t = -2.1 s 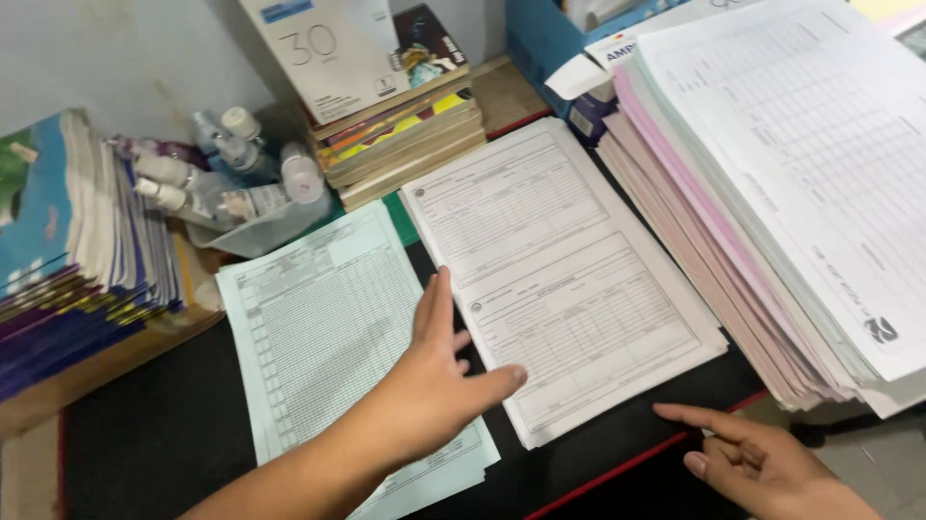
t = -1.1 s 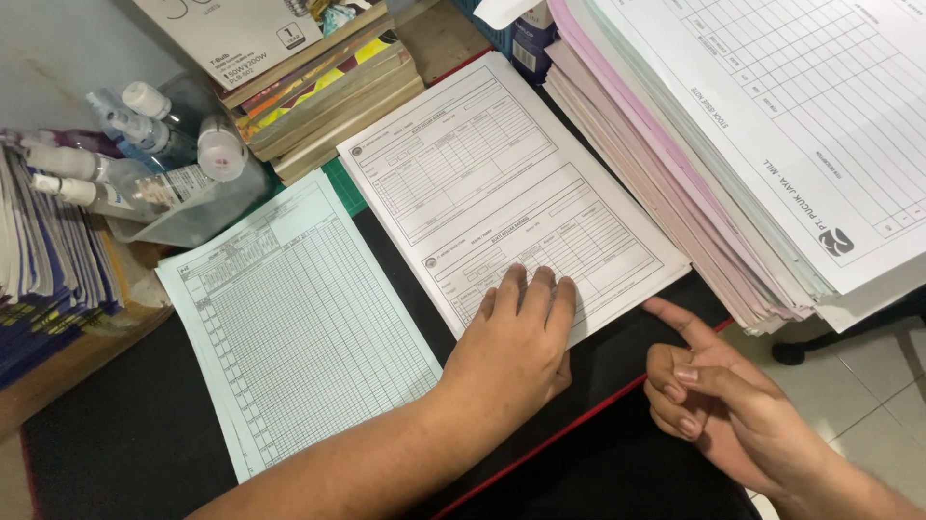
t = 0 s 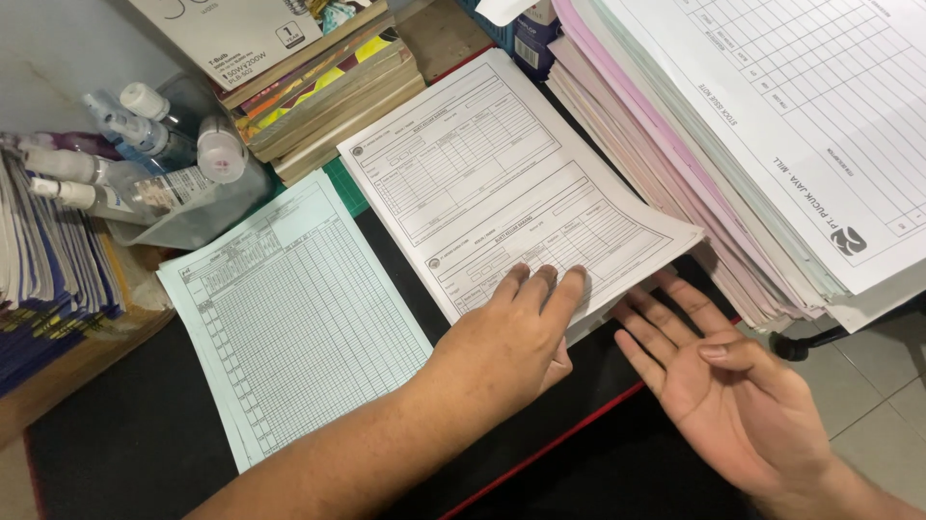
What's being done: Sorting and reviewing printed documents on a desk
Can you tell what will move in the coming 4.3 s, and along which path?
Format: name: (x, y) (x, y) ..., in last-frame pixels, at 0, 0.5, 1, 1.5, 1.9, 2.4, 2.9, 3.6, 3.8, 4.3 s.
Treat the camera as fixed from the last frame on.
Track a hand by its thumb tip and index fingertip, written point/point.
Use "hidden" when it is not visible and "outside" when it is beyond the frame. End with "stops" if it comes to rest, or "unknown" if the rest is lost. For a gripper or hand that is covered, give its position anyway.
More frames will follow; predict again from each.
stack of white printed forms: (508, 207) (503, 204) (502, 204) (502, 202) (500, 202) (487, 208) (463, 232) (509, 190) (469, 216) (452, 219)
stack of pale green grid forms: (295, 326) (295, 326) (295, 326) (295, 326) (295, 326) (295, 326) (295, 326) (295, 326) (295, 326) (303, 346)
left hand: (556, 340)/(576, 271) (560, 339)/(562, 278) (556, 326)/(559, 283) (565, 327)/(564, 276) (565, 332)/(559, 289) (558, 328)/(549, 302) (536, 409)/(510, 382) (230, 398)/(166, 372) (275, 453)/(191, 438) (338, 499)/(197, 446)
right hand: (705, 349)/(664, 281) (678, 345)/(673, 288) (686, 342)/(704, 248) (699, 342)/(682, 266) (667, 337)/(694, 288) (640, 315)/(630, 262) (562, 311)/(595, 230) (610, 283)/(599, 235) (569, 309)/(572, 224) (541, 305)/(544, 229)

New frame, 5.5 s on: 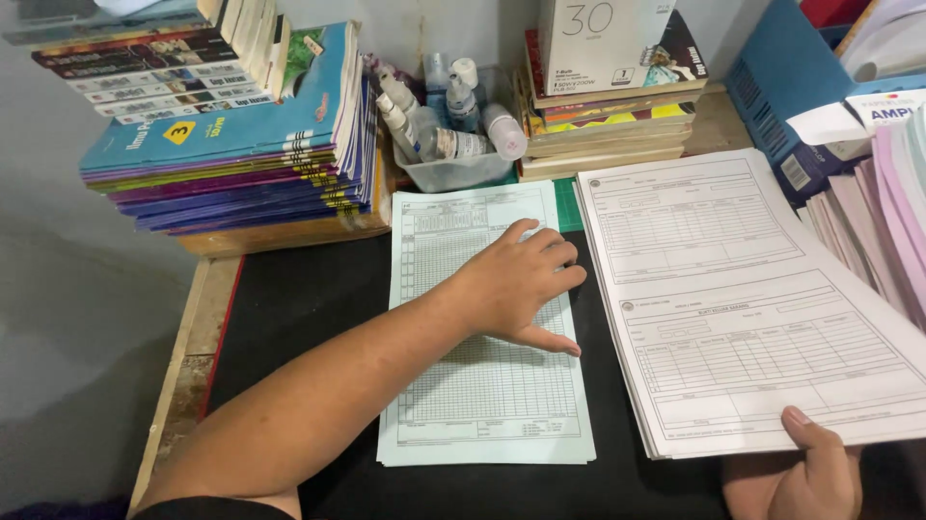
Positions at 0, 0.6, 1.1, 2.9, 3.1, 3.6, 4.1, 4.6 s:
stack of white printed forms: (723, 289) (719, 283) (722, 289) hidden (586, 329) (489, 261) (496, 263) (491, 237)
stack of pale green grid forms: (483, 318) (480, 315) (482, 319) (462, 324) stops
left hand: (577, 356)/(570, 281) (573, 400)/(571, 320) (586, 286)/(559, 215) (390, 285)/(450, 254) (397, 290)/(410, 260) (331, 301)/(301, 261) (336, 290)/(288, 247) (346, 293)/(302, 251)

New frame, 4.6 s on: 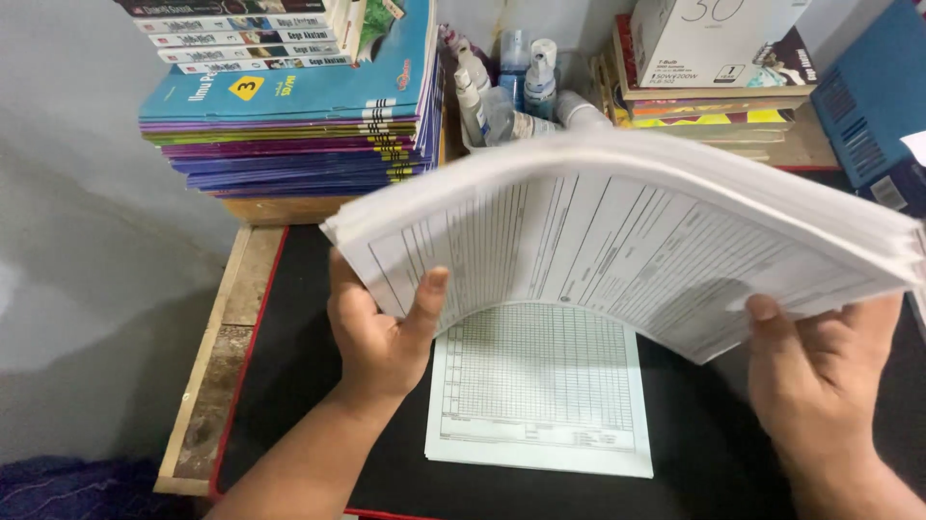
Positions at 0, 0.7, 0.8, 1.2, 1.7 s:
stack of white printed forms: (593, 231) (605, 222) (615, 218) (608, 232) (618, 397)
left hand: (433, 276)/(384, 227) (460, 283)/(451, 260) (464, 297)/(443, 281) (448, 278)/(451, 244) (476, 389)/(474, 343)
right hand: (754, 304)/(820, 258) (748, 293)/(794, 243) (752, 312)/(788, 262) (759, 321)/(783, 286) (752, 415)/(761, 372)

